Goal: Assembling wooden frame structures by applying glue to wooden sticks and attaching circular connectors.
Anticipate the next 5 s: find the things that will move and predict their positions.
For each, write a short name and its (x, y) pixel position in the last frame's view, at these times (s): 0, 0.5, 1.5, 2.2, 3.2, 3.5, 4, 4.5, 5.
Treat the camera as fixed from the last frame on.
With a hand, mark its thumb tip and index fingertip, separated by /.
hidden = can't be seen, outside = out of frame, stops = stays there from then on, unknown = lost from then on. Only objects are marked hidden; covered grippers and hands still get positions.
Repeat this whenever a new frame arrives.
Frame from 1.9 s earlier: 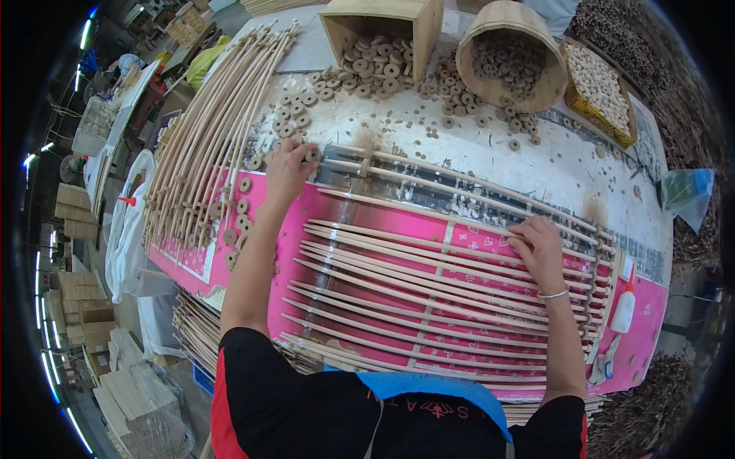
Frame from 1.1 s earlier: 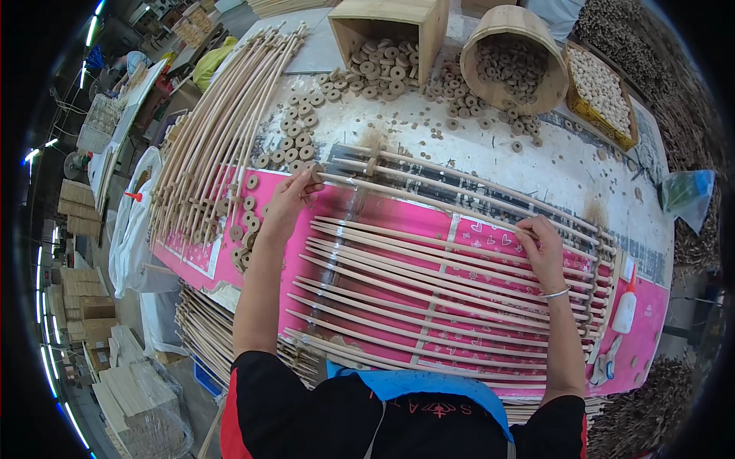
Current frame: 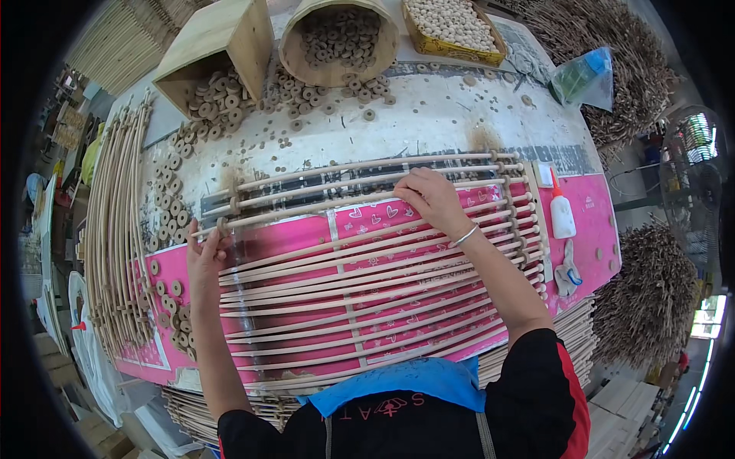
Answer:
long wooden stick: (333, 243) (333, 243) (333, 243) (335, 242) (320, 219) (318, 219) (317, 223) (327, 217) (327, 221)
brown ring connector: hidden hidden hidden (181, 238) (192, 247) (207, 247) (206, 253) (223, 243) (232, 247)
left hand: (213, 233)/(198, 222) (231, 244)/(224, 219) (215, 227)/(207, 212) (197, 236)/(192, 227) (186, 247)/(193, 236) (201, 245)/(193, 231) (204, 251)/(176, 241) (214, 251)/(187, 231) (239, 256)/(229, 233)
right hand: (397, 193)/(401, 191) (401, 196)/(404, 192) (405, 199)/(410, 186) (399, 228)/(401, 221) (401, 207)/(401, 204) (393, 212)/(394, 205) (380, 216)/(383, 207) (392, 209)/(395, 205) (394, 209)/(397, 204)

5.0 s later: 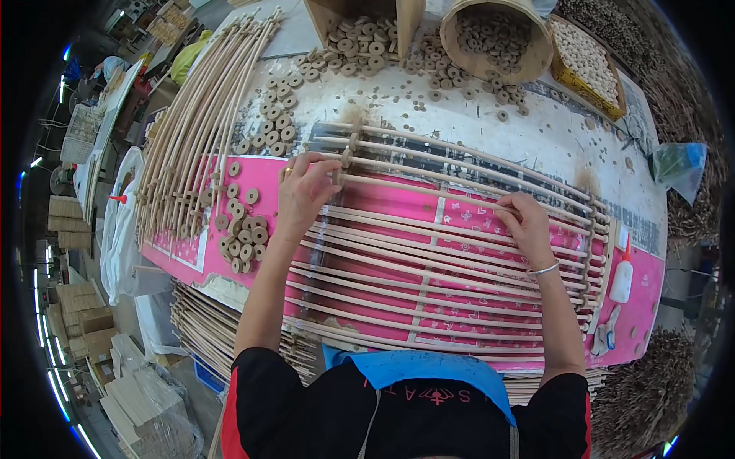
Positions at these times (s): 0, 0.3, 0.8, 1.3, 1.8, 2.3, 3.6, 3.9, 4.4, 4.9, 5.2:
long wooden stick: (431, 226) (431, 226) (431, 226) (429, 227) (427, 215) (429, 213) (433, 206) (434, 206) (432, 209) (434, 208) (438, 207)
brown ring connector: hidden hidden (288, 134) (272, 136) (283, 182) (287, 185) (319, 185) (326, 184) (336, 192) stops
left hand: (334, 189)/(337, 163) (340, 190)/(341, 164) (294, 142)/(293, 122) (279, 143)/(277, 129) (274, 177)/(282, 170) (278, 181)/(286, 174) (317, 183)/(294, 156) (318, 190)/(303, 161) (331, 204)/(331, 181) (317, 193)/(317, 175) (267, 176)/(263, 159)
right hand: (498, 209)/(502, 205) (498, 208)/(503, 204) (504, 222)/(506, 216) (489, 236)/(492, 231) (495, 231)/(497, 227) (499, 228)/(499, 225) (488, 222)/(492, 219) (492, 222)/(495, 218) (489, 226)/(495, 219) (494, 225)/(500, 219) (491, 250)/(496, 241)

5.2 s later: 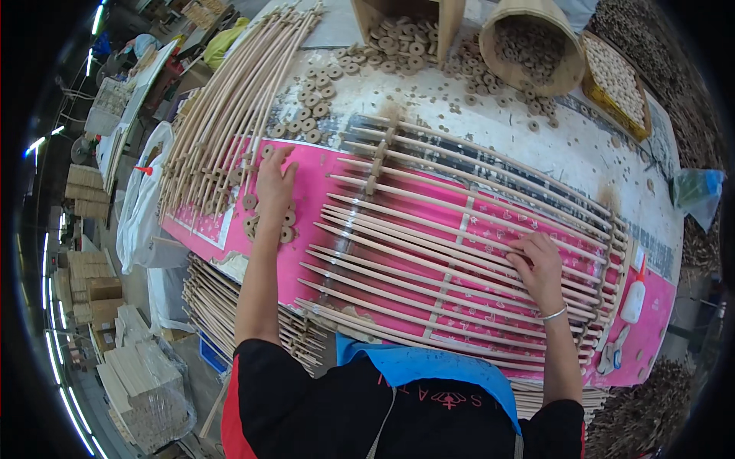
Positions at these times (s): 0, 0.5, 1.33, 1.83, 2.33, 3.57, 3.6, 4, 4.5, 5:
brown ring connector: hidden (309, 124) (316, 184) (339, 190) (348, 196) (368, 201) (365, 200) (361, 198) stops
left hand: (299, 162)/(296, 145) (315, 135)/(307, 121) (305, 182)/(317, 177) (337, 187)/(312, 163) (347, 194)/(319, 161) (354, 212)/(356, 192) (353, 212)/(355, 192) (359, 207)/(361, 190) (449, 228)/(462, 214) (455, 224)/(459, 216)
right hand: (512, 256)/(517, 247) (511, 253)/(515, 247) (517, 247)/(520, 242) (512, 243)/(515, 235) (508, 246)/(514, 242) (507, 245)/(512, 242) (507, 244)/(511, 242) (509, 251)/(514, 242) (495, 292)/(498, 285) (503, 291)/(503, 284)

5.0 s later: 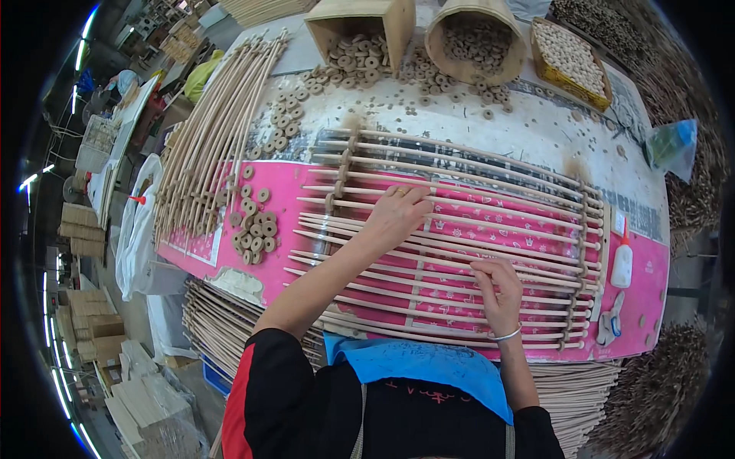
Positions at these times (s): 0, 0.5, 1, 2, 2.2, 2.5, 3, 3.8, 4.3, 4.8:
long wooden stick: (428, 199) (425, 203) (298, 166) (226, 109) (226, 113) (224, 122) hidden hidden hidden hidden
long wooden stick: (426, 216) (424, 216) (310, 172) (233, 110) (234, 114) (232, 121) hidden hidden hidden hidden
brown ring connector: (338, 189) (328, 193) (209, 261) hidden hidden hidden hidden hidden hidden hidden
brown ring connector: (330, 203) (319, 204) (212, 275) hidden hidden hidden hidden hidden hidden hidden
left hand: (425, 218)/(427, 210) (426, 221)/(429, 212) (277, 211)/(275, 203) (239, 118)/(236, 120) (241, 120)/(238, 121) (250, 126)/(240, 112) (259, 143)/(247, 111) (210, 170)/(208, 161) (287, 194)/(287, 183) (253, 198)/(248, 183)
right hand: (478, 273)/(477, 266) (480, 272)/(478, 269) (465, 275)/(461, 272) (449, 271)/(445, 268) (444, 271)/(441, 267) (447, 270)/(443, 266) (443, 268)/(438, 266) (439, 267)/(434, 265) (497, 262)/(493, 258) (509, 253)/(506, 246)

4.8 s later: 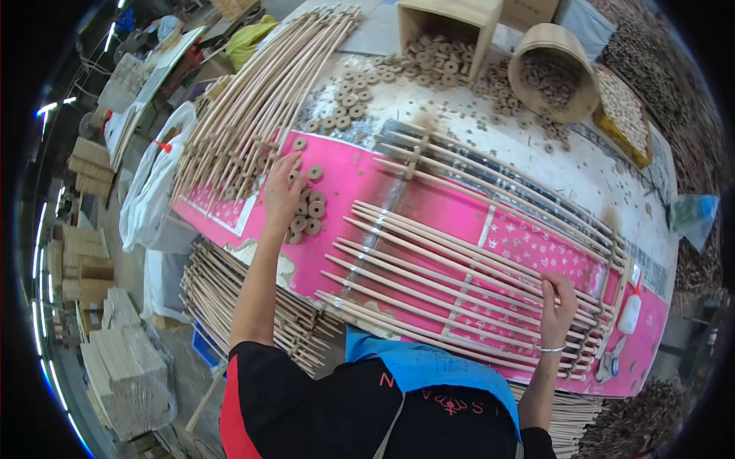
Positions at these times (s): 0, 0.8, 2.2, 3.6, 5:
long wooden stick: (494, 193) (494, 191) (380, 73) hidden hidden
long wooden stick: (490, 202) (490, 204) (383, 81) hidden hidden
left hand: (303, 172)/(301, 155) (472, 204)/(477, 193) (312, 128)/(311, 119) (315, 94)/(318, 82) (481, 185)/(480, 178)
right hand: (547, 283)/(546, 277) (542, 268)/(545, 255) (528, 275)/(527, 266) (514, 280)/(513, 270) (537, 225)/(536, 212)

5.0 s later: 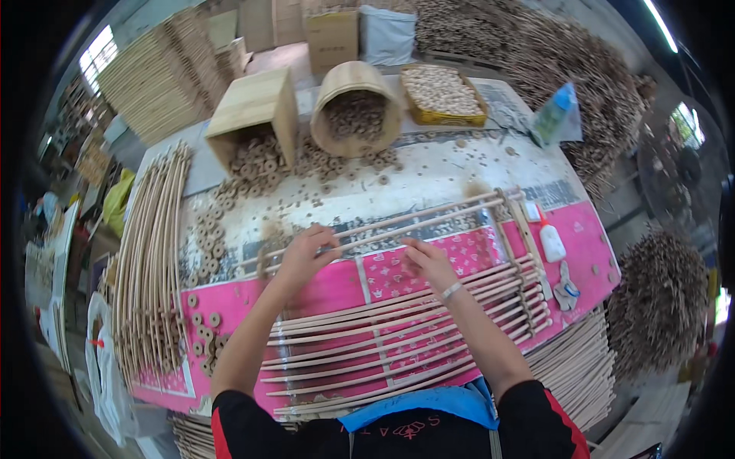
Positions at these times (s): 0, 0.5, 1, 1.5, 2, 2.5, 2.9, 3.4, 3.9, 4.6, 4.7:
pair of wooden sticks with discs: (362, 235) (385, 242) (332, 252) (182, 217) (134, 234) (140, 242) (132, 241) hidden hidden hidden hidden
left hand: (337, 255)/(333, 249) (305, 285)/(302, 277) (287, 282)/(286, 272) (158, 273)/(158, 259) (136, 261)/(138, 262) (148, 263)/(147, 261) (140, 258)/(134, 252) (205, 352)/(195, 337) (217, 318)/(198, 301) (223, 243)/(212, 238) (215, 244)/(209, 241)
right hand: (407, 250)/(401, 239) (393, 225)/(381, 223) (387, 236)/(381, 216) (337, 251)/(323, 237) (362, 287)/(352, 279) (364, 289)/(356, 282) (375, 286)/(366, 279) (427, 294)/(421, 283) (420, 278)/(418, 276) (428, 292)/(425, 289) (427, 292)/(425, 289)

